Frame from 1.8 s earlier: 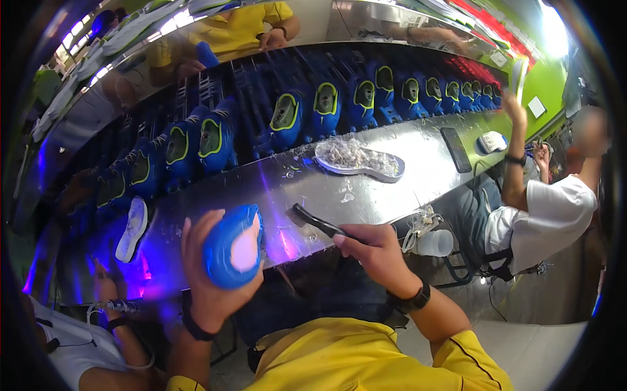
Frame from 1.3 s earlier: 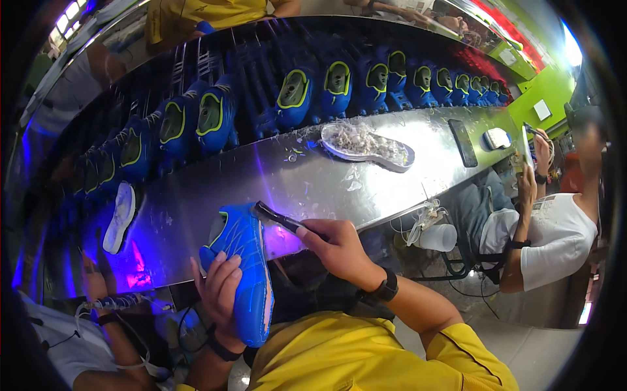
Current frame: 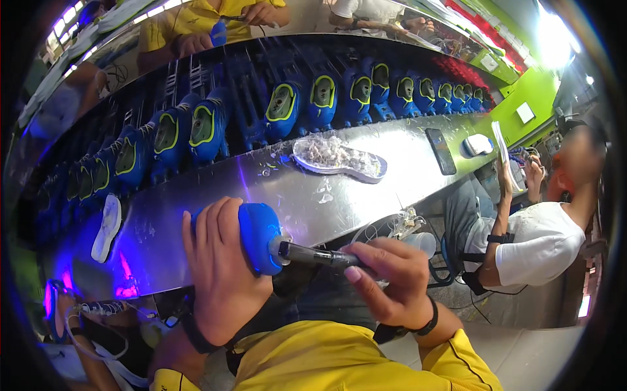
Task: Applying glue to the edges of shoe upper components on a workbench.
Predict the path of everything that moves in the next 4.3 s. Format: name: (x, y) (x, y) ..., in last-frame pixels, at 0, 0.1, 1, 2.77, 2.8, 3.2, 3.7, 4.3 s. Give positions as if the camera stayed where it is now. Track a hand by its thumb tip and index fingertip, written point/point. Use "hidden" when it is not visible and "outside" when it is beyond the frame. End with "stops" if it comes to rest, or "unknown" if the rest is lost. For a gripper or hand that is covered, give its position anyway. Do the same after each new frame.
black-handled glue brush: (312, 255) (305, 248) (258, 222) (321, 266) (322, 262) (329, 232) (326, 220) (328, 222)
blue shoe upper with lime collar: (253, 238) (247, 229) (191, 186) (220, 255) (221, 255) (234, 265) (234, 268) (275, 253)
left hand: (254, 254)/(240, 201) (249, 246)/(237, 191) (204, 222)/(173, 156) (195, 233)/(201, 204) (195, 231)/(204, 207) (207, 264)/(227, 241) (222, 267)/(269, 284) (251, 228)/(276, 218)
right hand: (349, 271)/(347, 251) (348, 257)/(344, 236) (279, 237)/(277, 225) (373, 268)/(363, 251) (375, 264)/(365, 246) (389, 226)/(374, 200) (370, 220)/(358, 196) (358, 228)/(351, 228)

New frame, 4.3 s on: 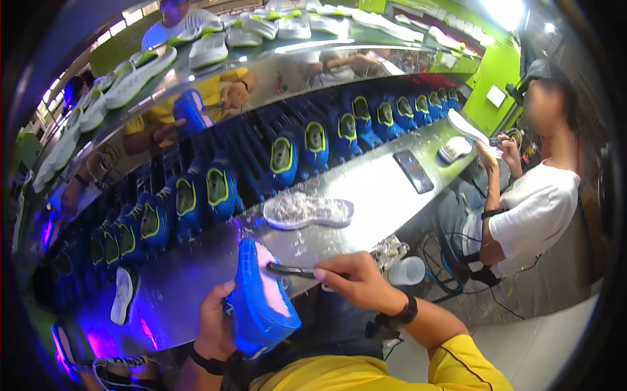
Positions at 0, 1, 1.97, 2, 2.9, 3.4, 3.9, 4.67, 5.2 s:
black-handled glue brush: (292, 271) (353, 249) (264, 291) (261, 291) (226, 327) (235, 355) (231, 326) (202, 295) (203, 303)
blue shoe upper with lime collar: (259, 298) (255, 163) stops
blue shoe upper with lime collar: (188, 202) (197, 199) (185, 294) (188, 300) (207, 339) (203, 334) (210, 306) (164, 269) (181, 308)
left hand: (229, 281)/(254, 270) (214, 168)/(208, 161) (201, 311)/(165, 277) (207, 317)/(168, 283) (216, 347)/(188, 340) (214, 342)/(182, 324) (205, 320)/(176, 285) (174, 301)/(154, 260) (168, 321)/(147, 277)
right hand: (317, 273)/(316, 272) (370, 259)/(360, 258) (283, 305)/(287, 302) (280, 305)/(285, 304) (243, 334)/(246, 339) (254, 363)/(249, 354) (262, 337)/(254, 321) (214, 303)/(211, 294) (220, 317)/(221, 307)

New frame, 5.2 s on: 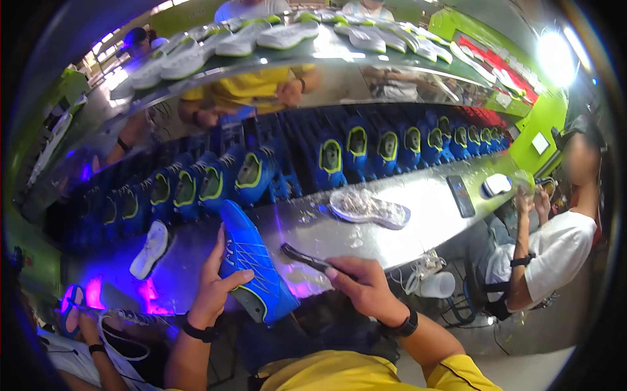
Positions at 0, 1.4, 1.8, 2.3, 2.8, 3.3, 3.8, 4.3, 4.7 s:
black-handled glue brush: (307, 259) (312, 307) (296, 281) (302, 304) (288, 276) (274, 262) (284, 267) (294, 268) (356, 248)
blue shoe upper with lime collar: (253, 266) (239, 278) (245, 282) (229, 275) (238, 283) (226, 279) (228, 283) (256, 266) (283, 170)
left hand: (254, 274)/(227, 225) (225, 272)/(230, 232) (232, 282)/(231, 233) (217, 267)/(223, 231) (213, 258)/(232, 257) (205, 276)/(245, 289) (213, 280)/(247, 296) (228, 248)/(256, 240) (296, 163)/(290, 141)
right hand: (327, 273)/(323, 265) (346, 310)/(342, 299) (326, 293)/(324, 283) (333, 309)/(331, 299) (335, 279)/(327, 260) (313, 266)/(306, 246) (310, 271)/(308, 259) (319, 278)/(319, 276) (367, 269)/(362, 264)

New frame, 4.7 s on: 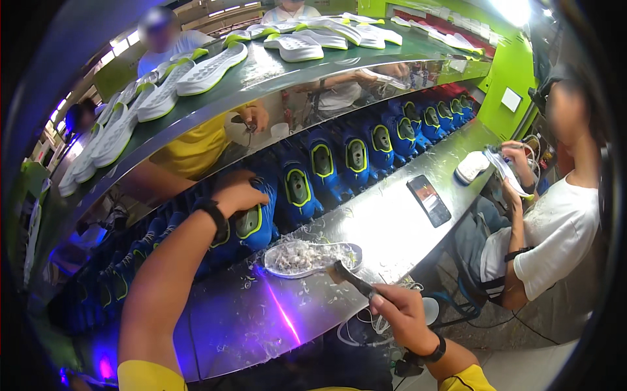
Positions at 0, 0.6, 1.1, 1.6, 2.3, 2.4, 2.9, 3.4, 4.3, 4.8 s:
black-handled glue brush: (355, 281) (357, 287) (342, 280) (311, 309) (237, 328) (236, 333) (247, 385) outside (220, 339) (232, 336)
blue shoe upper with lime collar: (190, 256) (194, 251) (194, 247) (186, 306) (210, 374) (210, 375) (209, 377) (207, 378) (190, 329) (177, 310)
left hand: (265, 201)/(253, 178) (216, 210)/(210, 187) (186, 234)/(185, 221) (220, 327)/(168, 283) (233, 382)/(202, 376) (232, 383)/(202, 377) (228, 381)/(200, 378) (234, 384)/(195, 370) (205, 349)/(181, 316) (196, 342)/(183, 313)
right hand: (373, 299)/(366, 293) (375, 305)/(365, 299) (366, 303)/(358, 291) (329, 324)/(333, 329) (253, 338)/(261, 339) (252, 342)/(259, 343) (263, 389)/(264, 385) outside (240, 349)/(234, 335) (250, 344)/(246, 334)

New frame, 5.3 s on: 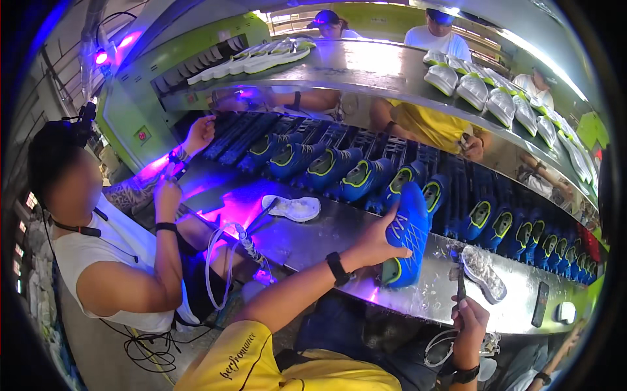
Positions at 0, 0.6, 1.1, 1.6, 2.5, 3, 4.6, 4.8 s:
black-handled glue brush: (460, 286) (446, 280) (434, 306) (440, 316) (471, 282) (463, 289) (484, 316) (475, 313)
blue shoe upper with lime collar: (406, 237) (411, 300) (409, 288) (411, 270) (403, 278) (403, 285) (477, 214) (477, 214)
blue shoe upper with lime collar: (362, 177) (362, 177) (362, 177) (362, 177) (362, 177) (362, 177) (394, 192) (396, 193)
left hand: (410, 255)/(398, 201) (401, 310)/(412, 258) (402, 291)/(409, 244) (406, 261)/(412, 229) (392, 268)/(403, 287) (392, 275)/(409, 303) (432, 187)/(429, 176) (419, 192)/(417, 173)
right hand: (465, 301)/(453, 301) (456, 301)/(449, 299) (447, 325)/(447, 319) (455, 333)/(454, 326) (492, 300)/(496, 282) (475, 301)/(476, 290) (484, 329)/(477, 327) (474, 330)/(469, 326)

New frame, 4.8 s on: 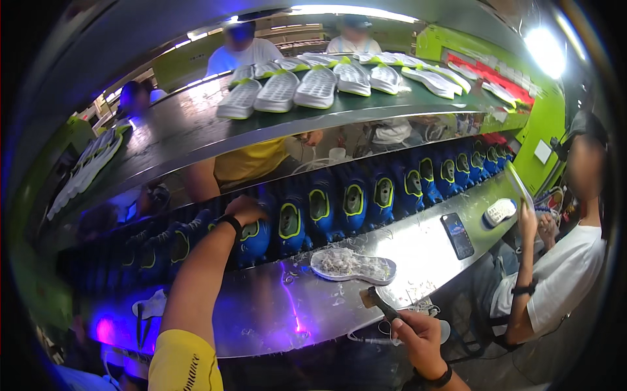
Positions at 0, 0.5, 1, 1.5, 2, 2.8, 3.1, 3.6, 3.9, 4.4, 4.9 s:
black-handled glue brush: (384, 307) (343, 323) (297, 317) (275, 325) (275, 359) (305, 355) (284, 322) (265, 311) (275, 319) (286, 328) (292, 337)
blue shoe upper with lime collar: (252, 233) (233, 272) (243, 344) (239, 353) (241, 353) (264, 334) (250, 311) (229, 287) (227, 285) (249, 344) (260, 364)
left hand: (267, 221)/(258, 204) (224, 275)/(222, 253) (258, 355)/(237, 332) (254, 363)/(233, 350) (255, 361)/(234, 348) (269, 343)/(249, 309) (252, 325)/(241, 291) (239, 317)/(233, 288) (236, 317)/(220, 272) (243, 354)/(226, 304) (254, 380)/(241, 323)
right hand: (396, 322)/(388, 321) (352, 341)/(353, 334) (310, 328)/(312, 337) (287, 335)/(288, 337) (293, 366)/(292, 368) (325, 368)/(324, 356) (307, 333)/(302, 319) (279, 322)/(276, 311) (293, 330)/(292, 321) (304, 342)/(305, 331) (315, 350)/(315, 341)

